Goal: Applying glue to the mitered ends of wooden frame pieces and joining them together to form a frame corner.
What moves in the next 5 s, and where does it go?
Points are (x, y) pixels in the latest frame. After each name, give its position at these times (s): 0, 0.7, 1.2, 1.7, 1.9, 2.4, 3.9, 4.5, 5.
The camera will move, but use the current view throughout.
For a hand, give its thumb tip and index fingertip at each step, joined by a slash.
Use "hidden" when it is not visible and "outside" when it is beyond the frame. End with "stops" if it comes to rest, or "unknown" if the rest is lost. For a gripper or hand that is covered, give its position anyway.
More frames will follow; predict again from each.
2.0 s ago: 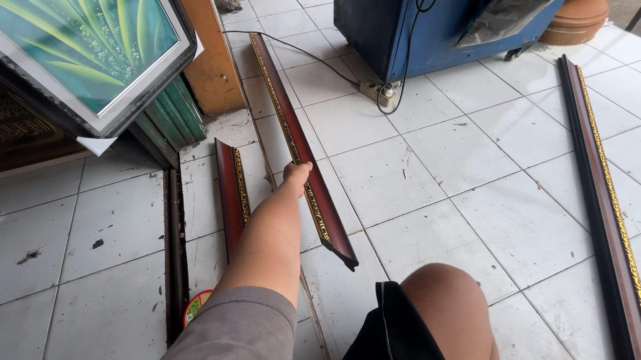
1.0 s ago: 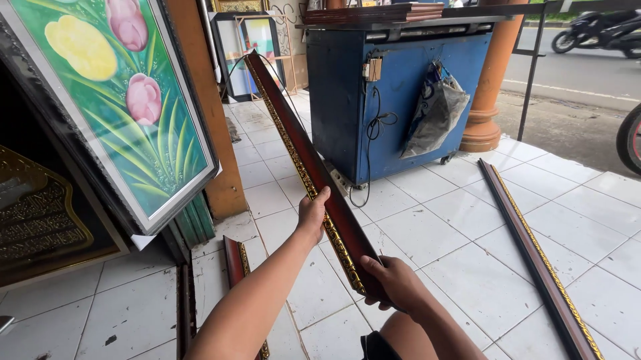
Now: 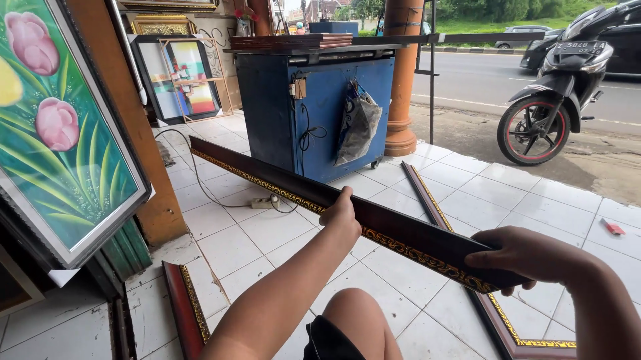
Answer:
long maroon frame molding with gold trim: (319, 198) (310, 159) (385, 131) (624, 209) outside (608, 347) (452, 266) stops
left hand: (345, 190)/(340, 208) (346, 164)/(318, 179) (409, 169)/(378, 155) (453, 269)/(447, 241) (414, 275)/(429, 253) (502, 310)/(486, 302) (491, 340)/(489, 340) outside outside
right hand: (472, 258)/(469, 261) (409, 276)/(409, 276) (425, 196)/(405, 196) outside outside outside outside outside outside

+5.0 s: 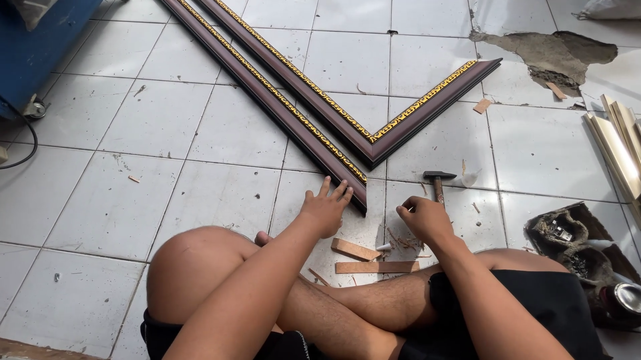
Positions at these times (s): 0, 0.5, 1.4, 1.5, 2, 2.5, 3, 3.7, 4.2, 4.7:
left hand: (338, 220)/(348, 190) (356, 215)/(354, 215) (365, 196)/(347, 153) (370, 198)/(347, 152) (359, 195)/(348, 156) (343, 178)/(339, 160) (341, 166)/(332, 159) (364, 201)/(351, 177) (336, 168)/(326, 159) (336, 135)/(334, 164)
right hand: (402, 210)/(405, 212) (391, 199)/(393, 202) (373, 198)/(370, 210) (373, 200)/(369, 210) (372, 199)/(369, 209) (374, 199)/(373, 208) (387, 187)/(385, 193) (384, 188)/(384, 193) (384, 188)/(384, 191) (386, 181)/(383, 193)

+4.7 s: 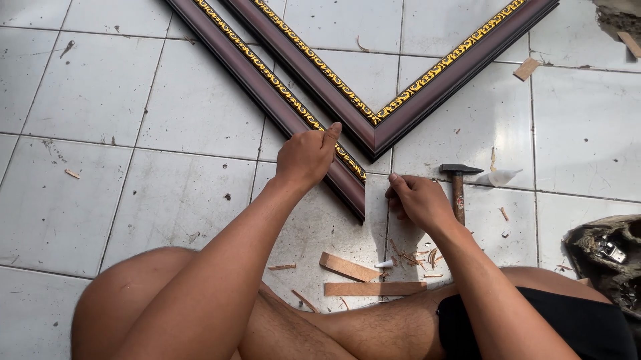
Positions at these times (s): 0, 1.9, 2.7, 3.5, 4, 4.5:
short maroon frame molding with gold trim: hidden outside (336, 135) (478, 128) (465, 133) (466, 114)
L-shaped joined maroon and gold frame half: (327, 97) (327, 97) (327, 97) (327, 97) (324, 78) (319, 82)
left hand: (328, 123)/(327, 160) outside (252, 119)/(316, 113) (373, 164)/(373, 97) (376, 144)/(368, 92) (369, 199)/(374, 150)
right hand: (395, 179)/(390, 190) (398, 180)/(400, 182) (409, 234)/(431, 211) (472, 173)/(459, 179) (455, 162)/(460, 169) (428, 176)/(460, 158)

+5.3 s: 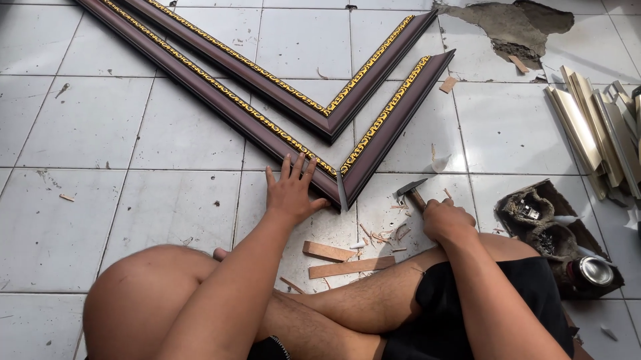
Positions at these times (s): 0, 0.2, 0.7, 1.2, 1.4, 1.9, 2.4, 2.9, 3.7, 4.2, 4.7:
left hand: (327, 202)/(315, 162) (329, 200)/(314, 161) (333, 197)/(319, 158) (334, 198)/(326, 162) (348, 211)/(330, 167) (352, 210)/(328, 171) stops
right hand: (433, 219)/(436, 211) (431, 216)/(441, 205) (362, 171)/(360, 171) (361, 168)/(358, 169) (359, 166)/(357, 168) (356, 172)/(356, 175) (356, 165)/(361, 169) (353, 171)/(360, 174) (354, 169)/(359, 173) (354, 170)/(360, 173) (455, 112)/(451, 126)

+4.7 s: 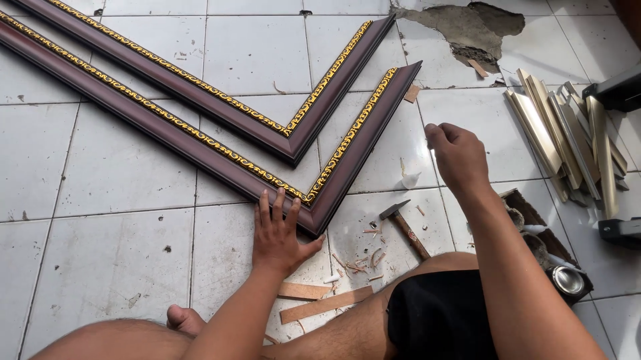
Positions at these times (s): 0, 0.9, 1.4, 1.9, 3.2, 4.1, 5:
small translucent white glue bottle: (410, 180) (357, 156) (328, 179) (326, 182) (326, 186) (326, 187) (348, 162)
right hand: (433, 134)/(429, 148) (357, 169)/(352, 149) (333, 180)/(324, 172) (333, 181)/(322, 175) (328, 186)/(323, 183) (329, 186)/(323, 183) (341, 169)/(345, 156)

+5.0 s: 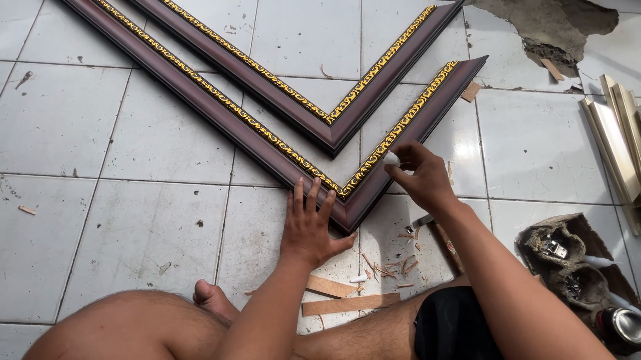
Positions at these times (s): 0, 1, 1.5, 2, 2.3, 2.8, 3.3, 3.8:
small translucent white glue bottle: (392, 160) (460, 173) stops
left hand: (356, 237)/(332, 195) (357, 240)/(334, 197) (355, 238)/(332, 195) (353, 235)/(330, 193) (351, 237)/(329, 194) (349, 249)/(329, 197) (316, 232)/(299, 247) (304, 253)/(322, 215)
right hand: (385, 168)/(391, 154) (411, 176)/(414, 189) (381, 180)/(382, 201) (376, 181)/(378, 202) (354, 198)/(374, 210) (342, 241)/(358, 246) (395, 230)/(398, 270) (380, 219)/(375, 231)

